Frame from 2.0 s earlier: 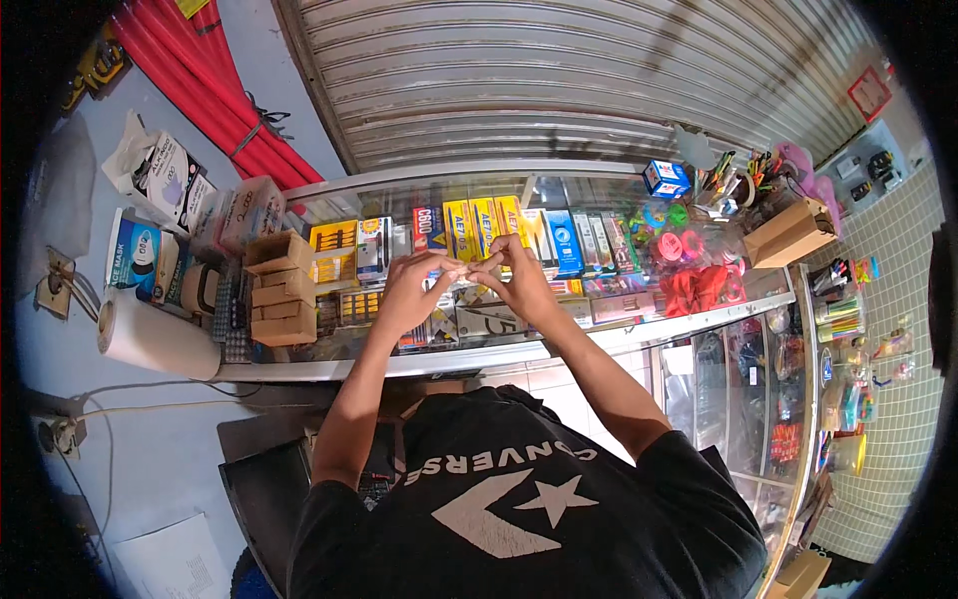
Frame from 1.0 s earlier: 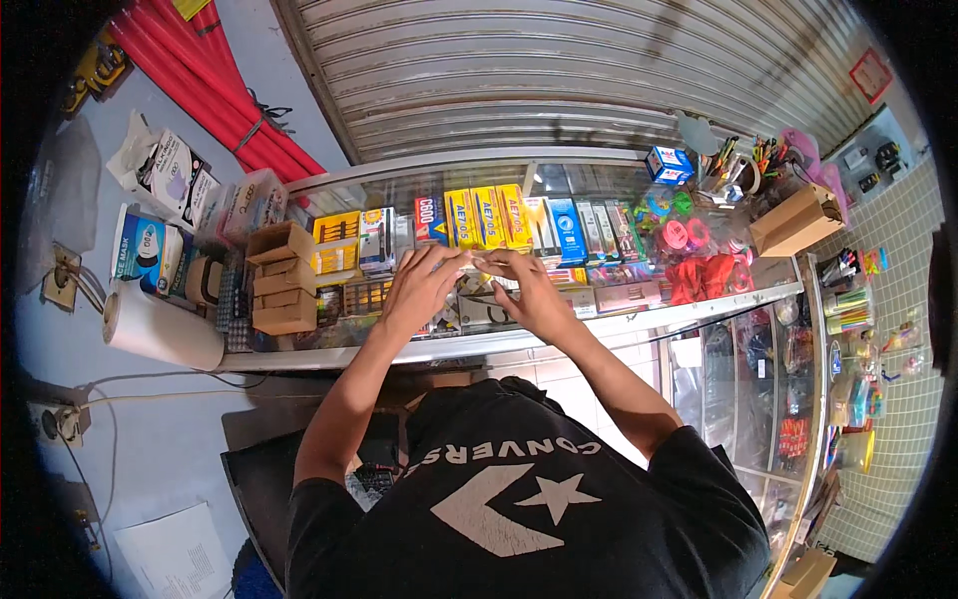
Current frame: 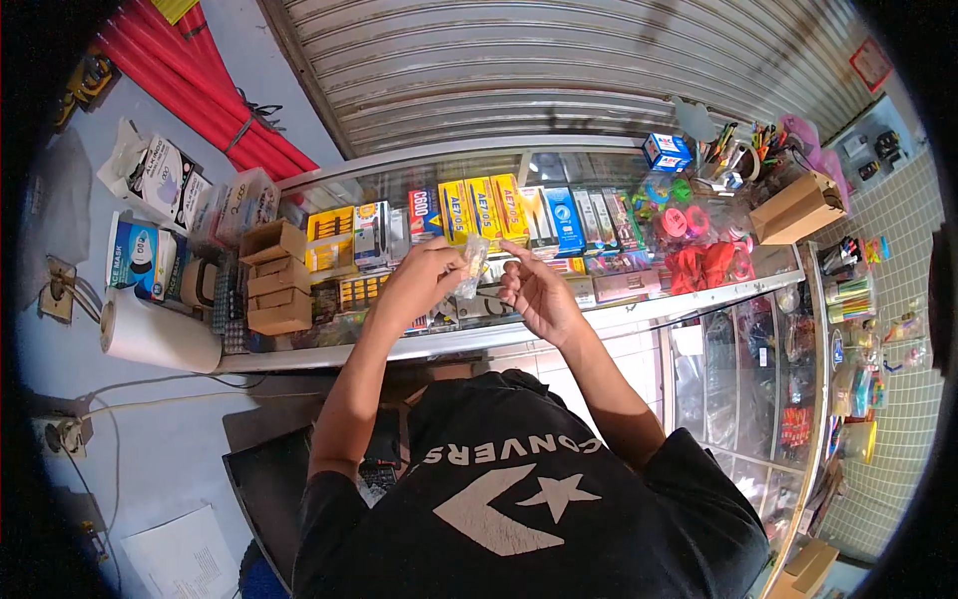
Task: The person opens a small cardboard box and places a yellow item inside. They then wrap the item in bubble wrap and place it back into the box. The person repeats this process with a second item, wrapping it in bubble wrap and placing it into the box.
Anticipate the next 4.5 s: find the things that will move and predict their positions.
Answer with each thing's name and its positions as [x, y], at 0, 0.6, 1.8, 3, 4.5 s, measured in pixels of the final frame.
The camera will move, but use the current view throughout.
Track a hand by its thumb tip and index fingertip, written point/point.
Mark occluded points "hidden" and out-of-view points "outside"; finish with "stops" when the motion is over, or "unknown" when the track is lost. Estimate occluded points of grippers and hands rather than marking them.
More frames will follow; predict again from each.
left hand: [463, 273]/[459, 265] [474, 289]/[473, 256] [476, 288]/[472, 273] [476, 284]/[471, 263] [304, 252]/[253, 241]
right hand: [526, 252]/[500, 245] [532, 259]/[481, 262] [509, 281]/[509, 252] [481, 311]/[494, 251] [465, 266]/[456, 256]

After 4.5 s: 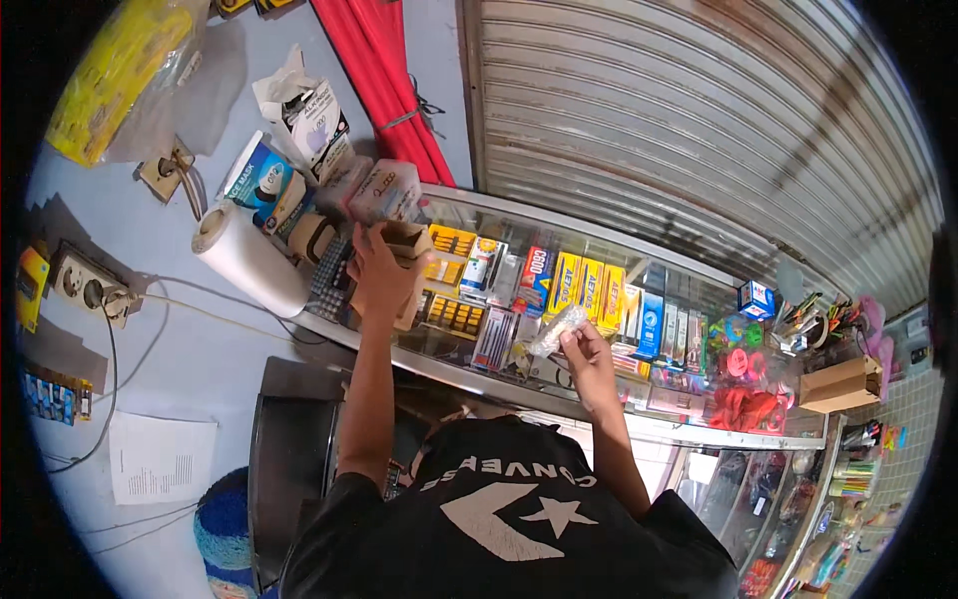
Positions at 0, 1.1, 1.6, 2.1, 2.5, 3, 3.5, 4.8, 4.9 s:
yellow item in bubble wrap: [557, 331] [558, 322] [554, 355] hidden hidden hidden hidden hidden hidden
small cardboard box: [404, 243] [547, 343] [548, 340] [546, 336] [548, 335] [551, 340] [549, 339] [453, 211] [445, 208]
left hand: [425, 256]/[382, 223] [549, 379]/[524, 315] [553, 377]/[533, 318] [552, 377]/[535, 320] [548, 375]/[540, 320] [542, 355]/[545, 322] [539, 321]/[532, 309] [412, 345]/[358, 327] [418, 345]/[358, 324]
right hand: [563, 336]/[558, 323] [564, 339]/[567, 317] [557, 335]/[556, 322] [550, 342]/[551, 330] [556, 331]/[554, 304] [563, 364]/[560, 344] [551, 369]/[553, 350] [478, 237]/[486, 203] [471, 229]/[479, 196]

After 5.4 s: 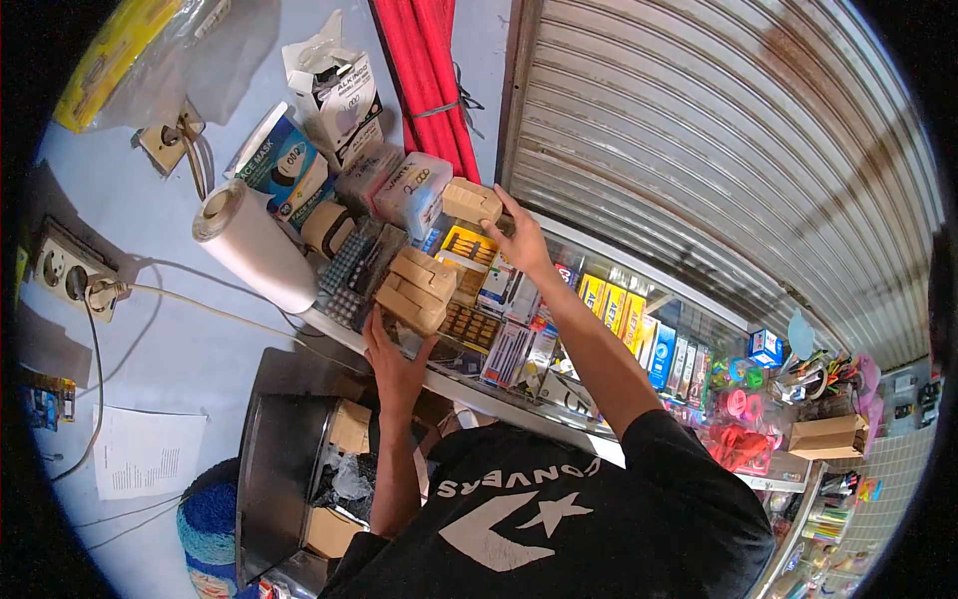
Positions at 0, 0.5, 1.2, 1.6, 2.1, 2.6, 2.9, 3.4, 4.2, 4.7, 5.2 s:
bunch of small cardboard boxes: [418, 291] [454, 257] [456, 234] [451, 236] [447, 245] stops
large bubble wrap sheet: [350, 478] [350, 478] [350, 478] [350, 478] [350, 478] [350, 478] [354, 474] [359, 468] [366, 472] [376, 489] [358, 487]
left hand: [435, 340]/[374, 304] [468, 307]/[404, 275] [470, 279]/[408, 252] [467, 279]/[401, 251] [471, 478]/[447, 479] [426, 523]/[429, 526] [411, 515]/[412, 518] [391, 530]/[390, 530] [363, 488]/[359, 489] [366, 504]/[363, 505] [354, 504]/[350, 500]
right hand: [486, 223]/[498, 187] [494, 213]/[502, 186] [490, 238]/[502, 187] [488, 239]/[502, 183] [518, 198]/[517, 187] [475, 325]/[483, 324] [373, 490]/[372, 480] [370, 475]/[366, 461] [401, 472]/[396, 452] [411, 479]/[396, 474] [366, 459]/[362, 455]

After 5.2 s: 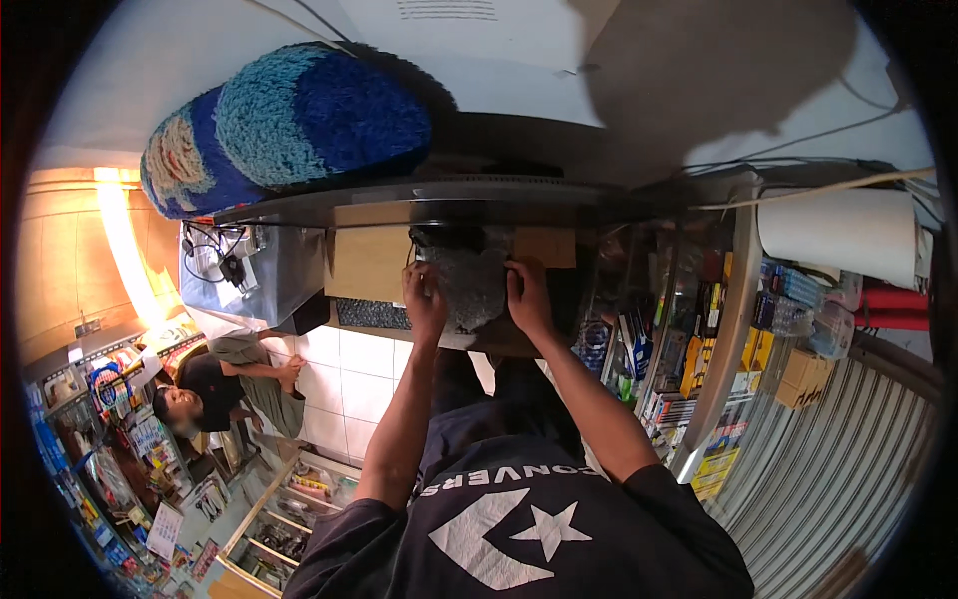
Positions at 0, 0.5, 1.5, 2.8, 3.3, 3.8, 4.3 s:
large bubble wrap sheet: [469, 282] [473, 287] [496, 275] [484, 262] [488, 261] [482, 257] [477, 244]
left hand: [433, 276]/[435, 268] [474, 271]/[460, 233] [494, 266]/[476, 231] [507, 303]/[489, 285] [508, 294]/[507, 286] [505, 304]/[502, 297] [507, 314]/[504, 298]
right hand: [507, 275]/[507, 266] [501, 258]/[495, 243] [512, 335]/[516, 326] [510, 316]/[513, 302] [521, 303]/[519, 296] [504, 320]/[509, 312] [519, 305]/[517, 302]

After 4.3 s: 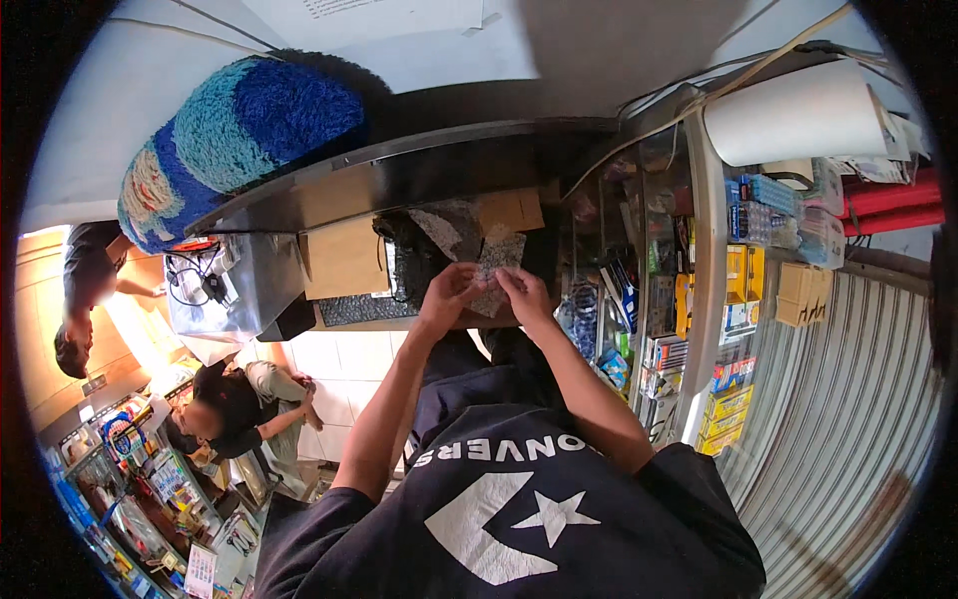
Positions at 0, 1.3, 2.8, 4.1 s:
small bubble wrap piece: [495, 271] [489, 280] [688, 405] [708, 420]
left hand: [483, 284]/[478, 269] [464, 245]/[464, 247] [650, 423]/[654, 413] [676, 439]/[684, 434]
right hand: [495, 274]/[494, 273] [508, 306]/[509, 304] [699, 405]/[747, 388] [702, 423]/[725, 418]

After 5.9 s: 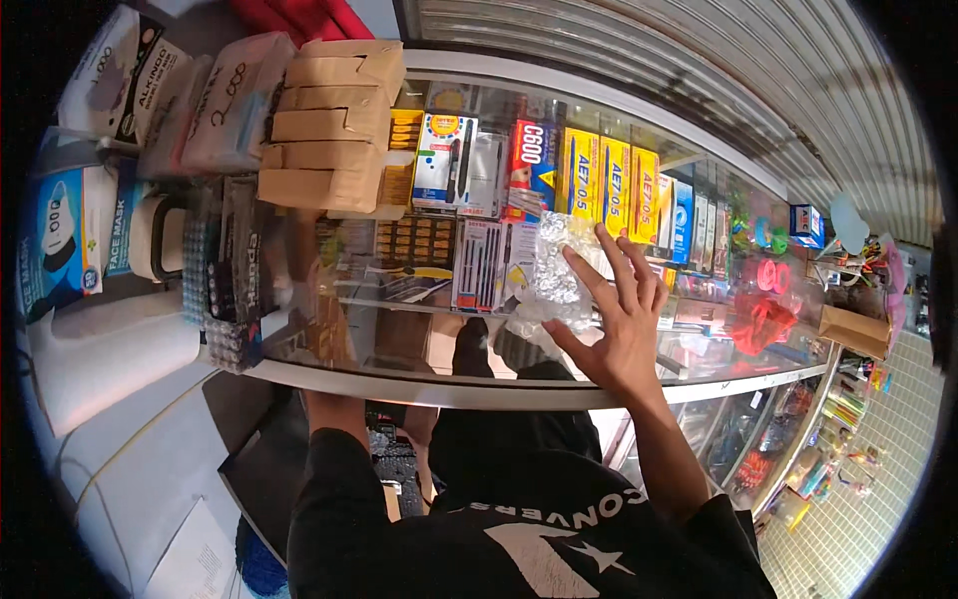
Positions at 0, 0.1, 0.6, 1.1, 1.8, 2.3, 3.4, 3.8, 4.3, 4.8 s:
small bubble wrap piece: [560, 274] [559, 272] [554, 268] [549, 275] [545, 262] [543, 257] [546, 267] [555, 285] [556, 285] [553, 271]
small blue and white item: hidden hidden hidden hidden [541, 288] [531, 284] [534, 283] [553, 314] [553, 323] [551, 310]
left hand: [315, 221]/[307, 215] [317, 231]/[310, 226] [319, 251]/[313, 245] [339, 333]/[343, 325] [548, 303]/[541, 279] [525, 298]/[530, 274] [528, 298]/[529, 274] [542, 338]/[537, 292] [528, 317]/[517, 307] [531, 294]/[514, 289]
right hand: [550, 324]/[569, 255] [551, 323]/[568, 254] [546, 320]/[567, 249] [534, 331]/[559, 245] [526, 317]/[551, 233] [523, 314]/[550, 230] [548, 344]/[559, 326] [569, 343]/[574, 334] [583, 327]/[587, 314] [581, 310]/[587, 297]

